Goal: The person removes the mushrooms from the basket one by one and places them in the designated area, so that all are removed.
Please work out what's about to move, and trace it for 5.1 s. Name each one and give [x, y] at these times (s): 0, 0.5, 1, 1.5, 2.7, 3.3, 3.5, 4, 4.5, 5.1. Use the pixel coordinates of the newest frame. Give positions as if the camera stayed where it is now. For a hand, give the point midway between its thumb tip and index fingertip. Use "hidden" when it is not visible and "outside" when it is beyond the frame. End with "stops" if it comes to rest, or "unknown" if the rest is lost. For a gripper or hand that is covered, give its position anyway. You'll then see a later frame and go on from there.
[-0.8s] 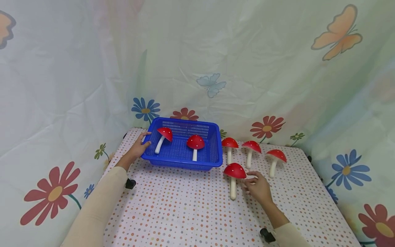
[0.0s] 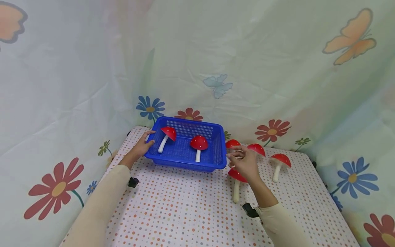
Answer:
red-capped toy mushroom with white stem: [199, 147] [199, 147] [199, 147] [196, 145] [192, 139] [189, 140] stops
right hand: [237, 152] [211, 139] [214, 143] [213, 140] [209, 137] [203, 137] [202, 137] [200, 139] [201, 137] [202, 136]

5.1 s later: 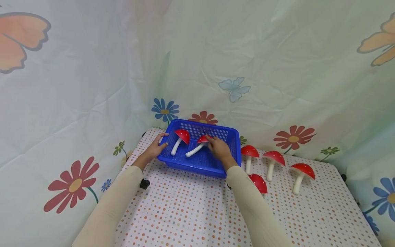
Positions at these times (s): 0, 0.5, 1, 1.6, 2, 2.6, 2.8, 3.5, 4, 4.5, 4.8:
red-capped toy mushroom with white stem: [202, 143] [201, 146] [205, 146] [227, 138] [266, 153] [280, 184] [279, 186] [277, 190] [277, 198] stops
right hand: [216, 140] [215, 142] [218, 138] [246, 132] [288, 149] [304, 180] [301, 181] [300, 190] [301, 200] [307, 196] [290, 185]

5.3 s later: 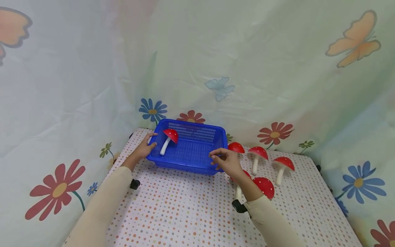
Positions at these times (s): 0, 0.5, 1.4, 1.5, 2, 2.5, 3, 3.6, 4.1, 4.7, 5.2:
red-capped toy mushroom with white stem: [170, 139] [170, 139] [170, 139] [171, 138] [174, 140] [182, 142] [173, 153] [167, 154] [172, 154] stops
right hand: [221, 156] [199, 133] [186, 140] [186, 139] [188, 136] [186, 143] [188, 140] [173, 150] [178, 150] [181, 149] [181, 148]

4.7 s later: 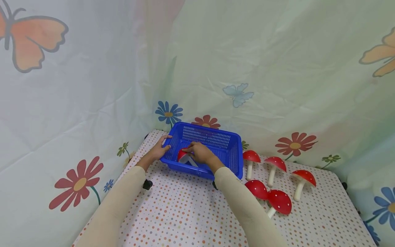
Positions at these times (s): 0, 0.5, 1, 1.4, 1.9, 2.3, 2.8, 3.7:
red-capped toy mushroom with white stem: [186, 156] [186, 156] [192, 152] [201, 146] [241, 146] [286, 163] [310, 195] hidden
right hand: [194, 153] [194, 152] [204, 145] [219, 139] [262, 140] [312, 162] [343, 199] unknown

